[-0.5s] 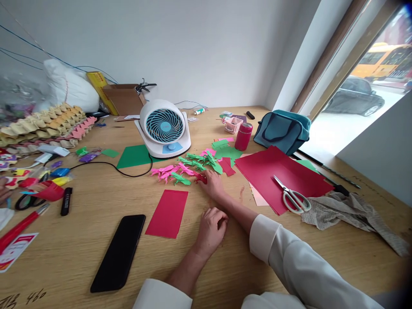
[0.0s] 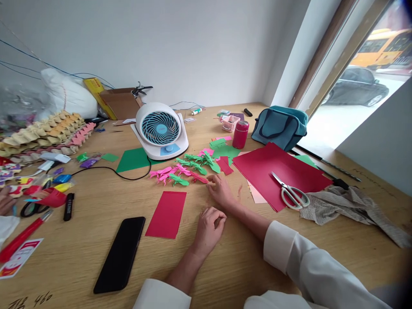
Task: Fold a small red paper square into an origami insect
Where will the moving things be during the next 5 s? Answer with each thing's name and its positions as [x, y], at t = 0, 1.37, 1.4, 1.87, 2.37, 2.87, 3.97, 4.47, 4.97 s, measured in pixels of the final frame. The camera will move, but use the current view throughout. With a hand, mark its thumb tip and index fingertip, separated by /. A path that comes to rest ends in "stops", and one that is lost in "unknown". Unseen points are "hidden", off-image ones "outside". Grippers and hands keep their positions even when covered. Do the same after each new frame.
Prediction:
small red paper sheets: [167, 215] [167, 215] [167, 215] [167, 215] [167, 215] [167, 215] [210, 217] [213, 221] [213, 221]
right hand: [208, 185]/[207, 181] [230, 214]/[225, 212] [230, 214]/[226, 212] [230, 214]/[225, 214] [242, 206]/[237, 205] [295, 198]/[297, 195] [264, 202]/[261, 195] [223, 203]/[221, 195] [222, 201]/[220, 195]

